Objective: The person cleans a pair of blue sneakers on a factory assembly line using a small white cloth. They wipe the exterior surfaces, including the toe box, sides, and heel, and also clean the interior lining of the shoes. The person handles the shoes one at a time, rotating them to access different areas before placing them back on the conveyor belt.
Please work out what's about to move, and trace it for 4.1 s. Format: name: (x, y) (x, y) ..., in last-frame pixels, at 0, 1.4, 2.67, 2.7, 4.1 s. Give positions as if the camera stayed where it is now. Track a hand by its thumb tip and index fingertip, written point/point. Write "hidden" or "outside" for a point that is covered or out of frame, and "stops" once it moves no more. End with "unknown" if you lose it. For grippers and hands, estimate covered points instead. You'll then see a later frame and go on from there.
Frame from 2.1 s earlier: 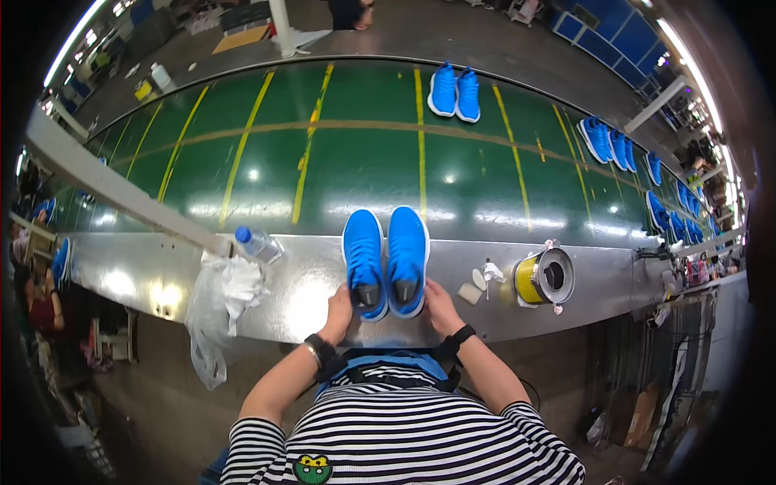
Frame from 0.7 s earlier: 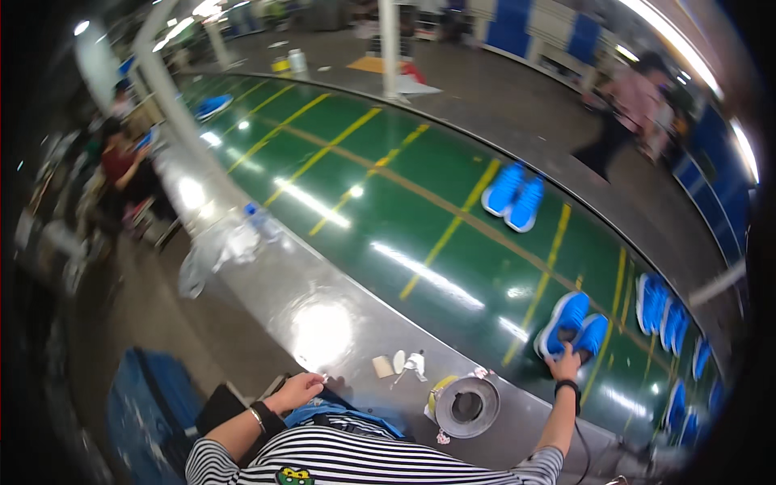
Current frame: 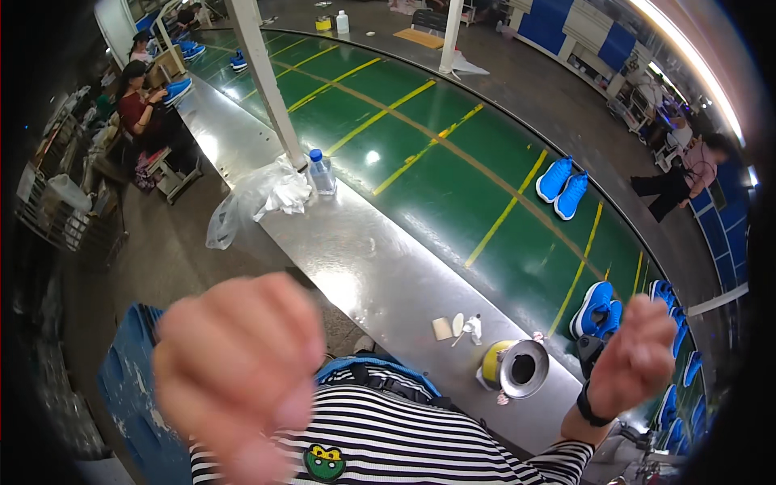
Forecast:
left hand: (306, 428)/(291, 446) (66, 250)/(70, 248) (131, 68)/(127, 63) (134, 65)/(130, 60) (236, 62)/(242, 63)
right hand: (621, 371)/(625, 365) (277, 59)/(299, 47) (319, 110)/(335, 116) (315, 118)/(329, 125) (195, 149)/(201, 158)

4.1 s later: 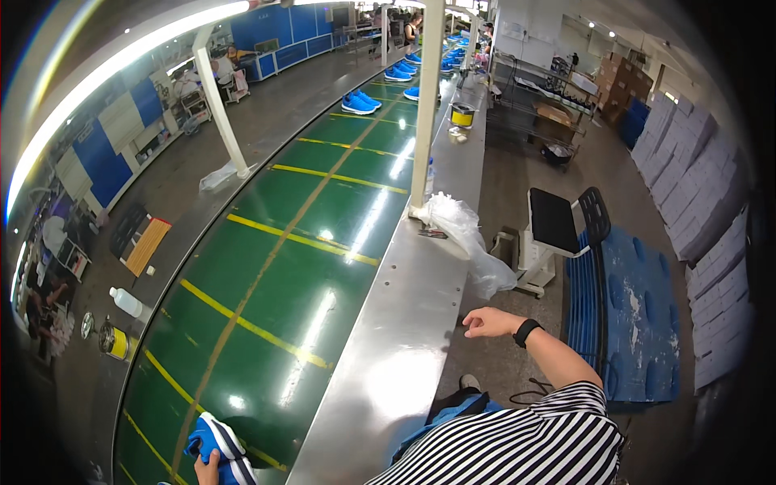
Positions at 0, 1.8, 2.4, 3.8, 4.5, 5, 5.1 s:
blue sneaker: (204, 446) (439, 153) (439, 173) (439, 174) (442, 186) (447, 203) (447, 203)
blue sneaker: (227, 451) (446, 148) (448, 155) (446, 146) stops
left hand: (217, 453)/(214, 449) (472, 160)/(464, 156) (455, 176)/(445, 179) (451, 177)/(444, 178) (455, 185)/(450, 189) (464, 203)/(455, 205) (466, 203)/(455, 205)
right hand: (466, 338)/(466, 327) (461, 160)/(452, 154) (462, 162)/(450, 158) (455, 153)/(447, 157) (460, 152)/(449, 151) (448, 137)/(446, 133) (446, 139)/(445, 136)

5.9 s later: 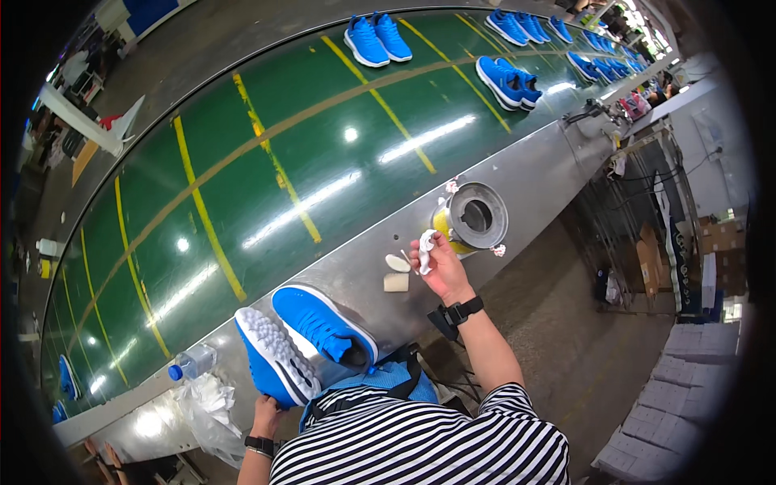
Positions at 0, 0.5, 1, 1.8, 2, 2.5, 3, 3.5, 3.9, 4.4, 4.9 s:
blue sneaker: (275, 358) (272, 359) (280, 364) (287, 388) (286, 390) (281, 391) (278, 391) (280, 391) (282, 392) (270, 369) (279, 346)
small white cloth: (426, 250) (475, 218) (475, 211) (267, 344) (270, 337) (275, 342) (281, 349) (268, 324) (278, 346) (342, 349) (388, 261)
left hand: (277, 397)/(281, 392) (251, 372)/(248, 369) (270, 369)/(266, 363) (278, 386)/(258, 355) (278, 387)/(260, 356) (276, 389)/(260, 357) (274, 389)/(259, 358) (276, 390)/(260, 358) (276, 388)/(260, 358) (264, 370)/(240, 339) (293, 365)/(255, 338)
right hand: (430, 240)/(427, 235) (480, 218)/(479, 215) (485, 211)/(479, 205) (272, 342)/(267, 338) (268, 333)/(268, 329) (275, 341)/(277, 338) (280, 349)/(282, 346) (266, 325)/(270, 321) (278, 346)/(277, 345) (338, 344)/(335, 341) (393, 272)/(393, 250)

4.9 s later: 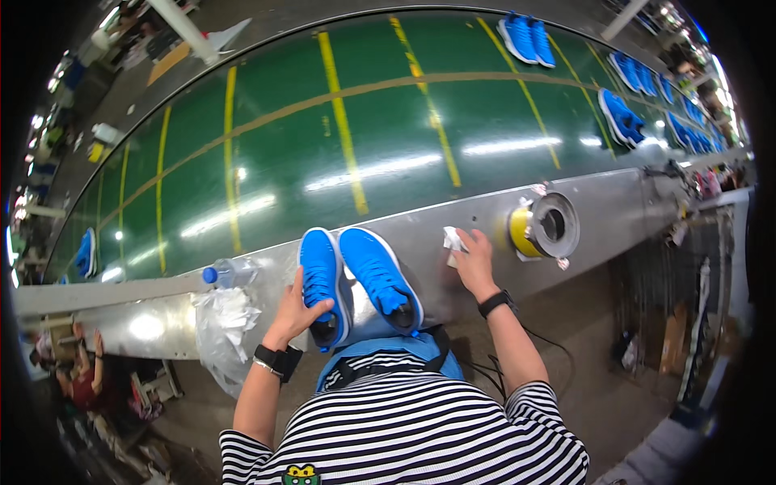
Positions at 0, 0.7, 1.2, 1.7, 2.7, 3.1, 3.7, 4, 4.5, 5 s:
blue sneaker: (323, 286) (325, 291) (322, 292) (321, 290) (335, 299) (337, 298) (336, 297) (337, 299) (322, 293) (331, 301)
blue sneaker: (381, 279) (379, 275) (380, 272) (377, 268) (391, 255) (384, 256) (384, 256) (384, 256) (384, 256) (392, 260)
left hand: (330, 307)/(300, 271) (325, 324)/(302, 294) (313, 328)/(287, 296) (315, 327)/(281, 299) (338, 330)/(314, 308) (343, 329)/(316, 308) (343, 333)/(312, 310) (342, 337)/(313, 312) (321, 335)/(290, 306) (326, 323)/(302, 300)
right hand: (456, 251)/(462, 230) (408, 308)/(407, 267) (408, 311)/(405, 270) (407, 308)/(402, 265) (412, 279)/(404, 250) (337, 278)/(321, 261) (342, 275)/(321, 264) (341, 277)/(325, 273) (428, 275)/(432, 243) (415, 272)/(415, 243)

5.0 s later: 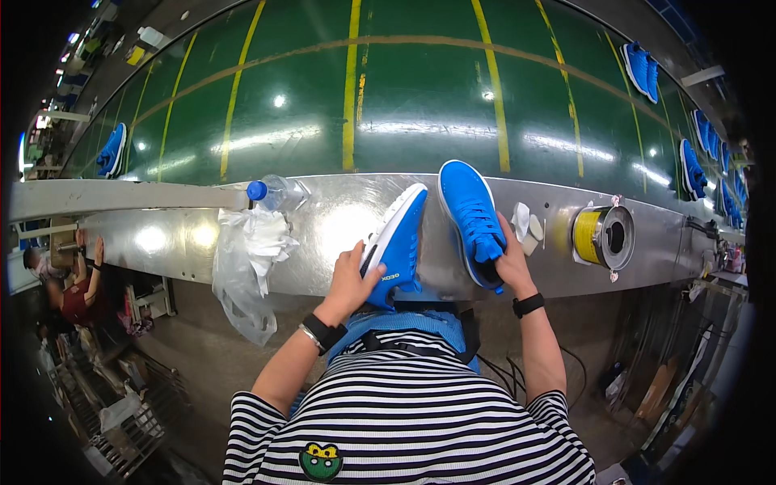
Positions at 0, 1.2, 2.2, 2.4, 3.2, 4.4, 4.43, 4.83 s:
blue sneaker: (394, 249) (350, 248) (354, 254) (360, 252) (364, 289) (350, 340) stops
blue sneaker: (473, 223) (450, 235) stops
small oval off-white eraser: (535, 227) (535, 227) (535, 227) (535, 227) (546, 226) (414, 307) stops
left hand: (383, 272)/(359, 240) (340, 261)/(328, 241) (332, 262)/(335, 251) (331, 255)/(344, 253) (335, 282)/(354, 291) (382, 318)/(351, 302) stops
right hand: (491, 243)/(498, 213) (358, 278)/(351, 245) (468, 254)/(470, 249) (534, 251)/(537, 246) (545, 220)/(540, 218) (412, 310)/(415, 304) (411, 310)/(414, 303) (417, 315)/(419, 311)

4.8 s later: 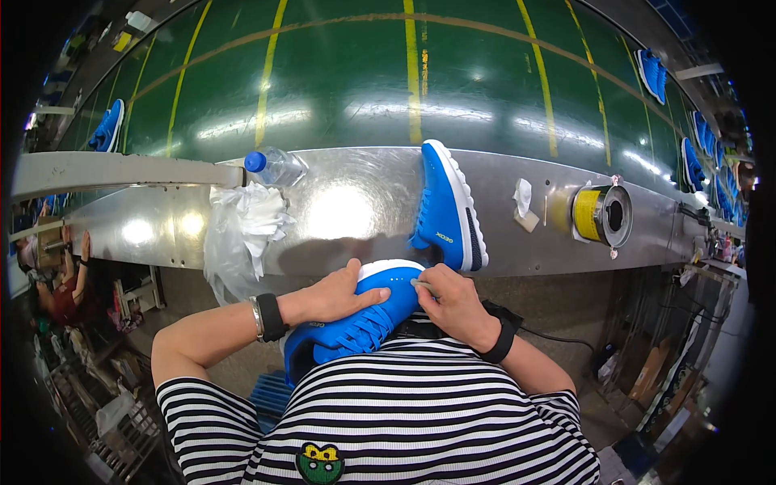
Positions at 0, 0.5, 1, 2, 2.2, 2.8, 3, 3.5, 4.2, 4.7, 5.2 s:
blue sneaker: (354, 319) (356, 321) (359, 323) (361, 328) (362, 327) (360, 331) (359, 328) (360, 276) (372, 214) stops
small oval off-white eraser: (420, 284) (414, 283) (429, 292) (425, 294) (425, 294) (423, 292) (449, 280) (535, 217) (489, 199) stops
left hand: (390, 295)/(354, 283) (395, 297)/(359, 283) (397, 297)/(361, 286) (399, 302)/(362, 290) (399, 304)/(363, 291) (394, 305)/(360, 296) (390, 303)/(357, 295) (359, 238)/(351, 243) (361, 183)/(353, 191) (350, 196)/(344, 190) (329, 237)/(333, 225)
right hand: (420, 288)/(423, 283) (418, 290)/(419, 286) (429, 295)/(430, 290) (425, 300)/(426, 294) (426, 300)/(427, 294) (422, 291)/(423, 281) (439, 289)/(431, 288) (543, 210)/(536, 207) (493, 201)/(503, 187) (452, 228)/(464, 198) (488, 208)/(435, 217)

